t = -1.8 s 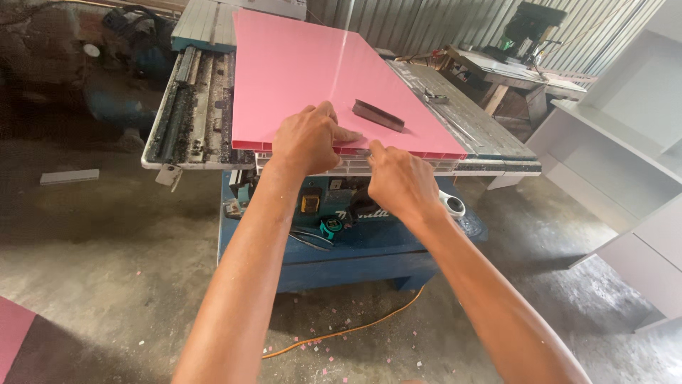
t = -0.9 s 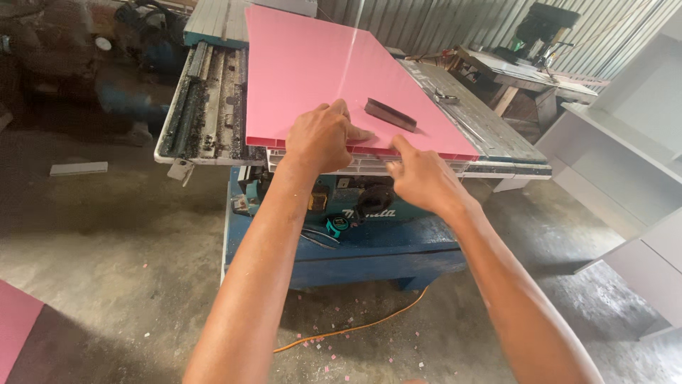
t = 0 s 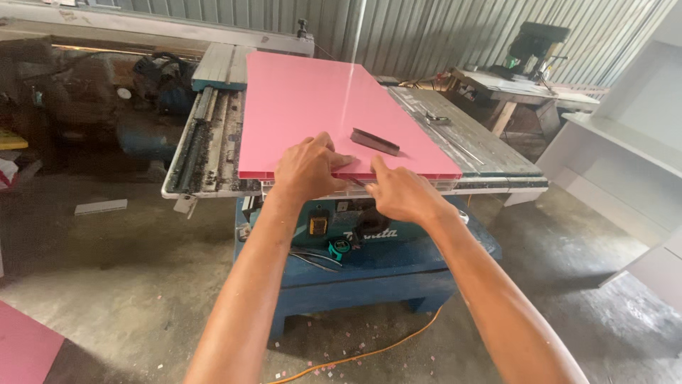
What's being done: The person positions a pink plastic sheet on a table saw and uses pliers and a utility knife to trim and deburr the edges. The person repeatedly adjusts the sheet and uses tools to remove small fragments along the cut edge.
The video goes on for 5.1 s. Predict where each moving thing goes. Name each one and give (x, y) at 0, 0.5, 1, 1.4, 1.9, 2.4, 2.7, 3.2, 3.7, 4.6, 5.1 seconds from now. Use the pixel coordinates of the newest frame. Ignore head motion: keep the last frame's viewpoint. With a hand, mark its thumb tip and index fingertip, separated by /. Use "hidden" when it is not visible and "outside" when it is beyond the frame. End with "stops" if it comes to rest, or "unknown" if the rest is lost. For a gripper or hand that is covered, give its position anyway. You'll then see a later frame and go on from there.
left hand: (346, 186)/(351, 162) (332, 184)/(349, 167) stops
right hand: (373, 190)/(377, 179) (371, 186)/(374, 174) (371, 190)/(376, 176) (373, 189)/(376, 179) (379, 190)/(375, 178) (371, 193)/(375, 180) (371, 188)/(373, 174) (373, 192)/(375, 176) (378, 186)/(375, 173) (377, 186)/(364, 165) (372, 188)/(367, 169)

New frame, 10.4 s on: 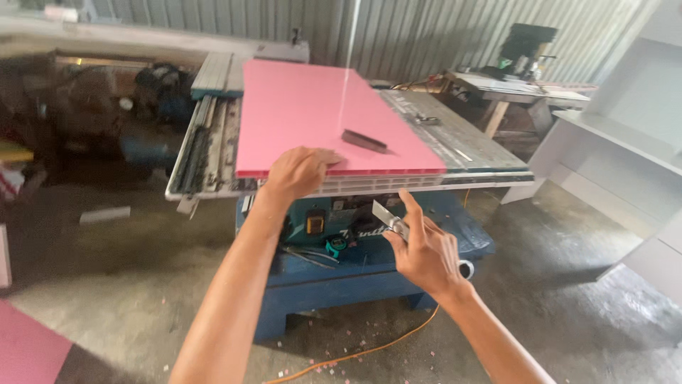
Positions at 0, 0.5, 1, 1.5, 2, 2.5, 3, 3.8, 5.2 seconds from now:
silver utility knife: (396, 224) (375, 195) (375, 200) (363, 188) (351, 178) (347, 173) (352, 175) (389, 131) (405, 142)
dark brown sanding strip: (364, 141) (364, 141) (364, 141) (364, 141) (364, 141) (364, 141) (364, 141) (364, 141) (379, 182)
left hand: (320, 167)/(339, 160) (316, 182)/(359, 173) (280, 160)/(292, 144) (336, 185)/(341, 167) (345, 183)/(345, 165) (345, 173)/(344, 166) (341, 178)/(342, 168) (347, 180)/(348, 172) (343, 180)/(344, 161)
right hand: (383, 231)/(399, 190) (362, 207)/(380, 157) (363, 210)/(376, 160) (365, 199)/(359, 172) (356, 183)/(358, 171) (358, 178)/(354, 170) (361, 177)/(357, 172) (386, 144)/(391, 141) (377, 193)/(375, 176)

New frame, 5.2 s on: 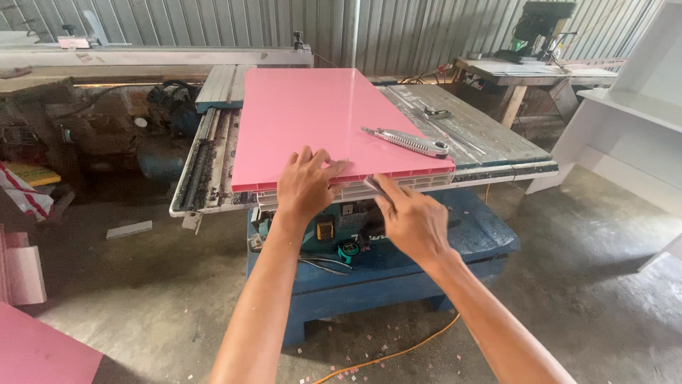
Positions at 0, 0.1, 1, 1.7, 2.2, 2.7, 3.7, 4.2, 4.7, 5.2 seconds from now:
dark brown sanding strip: (378, 189) (374, 188) (353, 184) (348, 179) (355, 181) (354, 181) (355, 185) (354, 181) (376, 197) (357, 198)
right hand: (377, 200)/(375, 182) (381, 201)/(371, 179) (368, 193)/(355, 188) (375, 189)/(364, 188) (369, 190)/(366, 187) (378, 191)/(362, 188) (375, 196)/(362, 192) (371, 196)/(354, 189) (379, 200)/(368, 203) (365, 198)/(359, 198)

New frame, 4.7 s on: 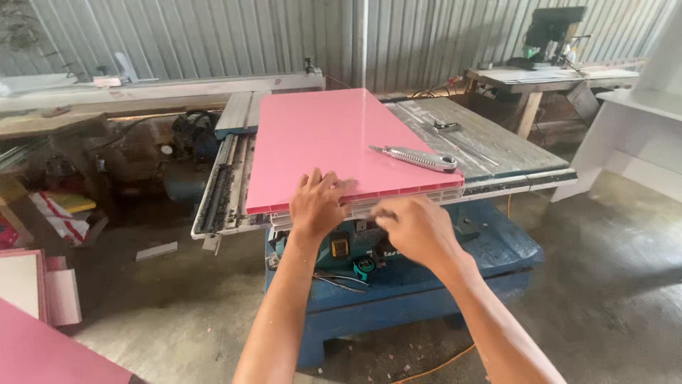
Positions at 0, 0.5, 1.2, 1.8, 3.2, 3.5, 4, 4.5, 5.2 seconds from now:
dark brown sanding strip: (384, 213) (367, 214) (359, 205) stops
left hand: (353, 203)/(351, 184) (345, 203)/(354, 187) (346, 205)/(350, 196) (345, 209)/(350, 194) (337, 204)/(353, 193) (342, 207)/(354, 192) (341, 207)/(351, 195) (338, 205)/(353, 192) (335, 205)/(355, 192)
right hand: (387, 216)/(376, 220) (374, 214)/(369, 214) (363, 205)/(358, 204) (363, 210)/(359, 207) (359, 208)/(356, 203) (364, 205)/(360, 204) (364, 205)/(364, 206) (366, 206)/(366, 204) (363, 208)/(360, 208)

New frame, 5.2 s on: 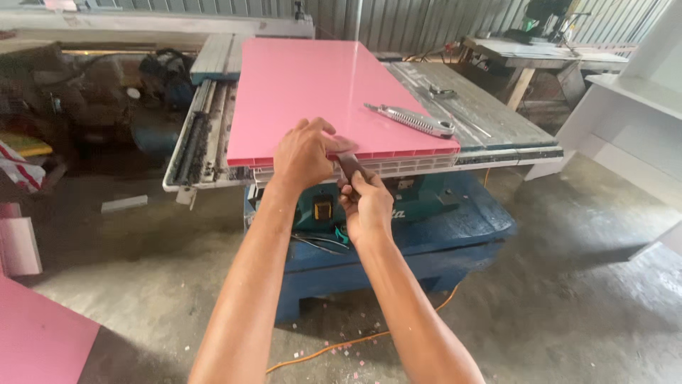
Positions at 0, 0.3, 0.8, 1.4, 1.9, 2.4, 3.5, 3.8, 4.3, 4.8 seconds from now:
dark brown sanding strip: (352, 170) (349, 171) (350, 170) (351, 171) (352, 172) (349, 170) (480, 200) (500, 153) hidden hidden
left hand: (326, 164)/(350, 152) (332, 162)/(348, 151) (331, 165)/(350, 150) (324, 166)/(347, 155) (323, 165)/(345, 153) (324, 167)/(349, 150) (345, 166)/(347, 152) (356, 158)/(351, 154) (353, 155)/(346, 154) (330, 149)/(329, 157)
right hand: (355, 170)/(352, 169) (351, 173)/(349, 170) (353, 172)/(351, 168) (354, 171)/(351, 170) (353, 171)/(350, 169) (350, 170)/(351, 169) (480, 201)/(478, 205) (495, 161)/(508, 152) (450, 151)/(451, 123) (403, 137)/(409, 124)

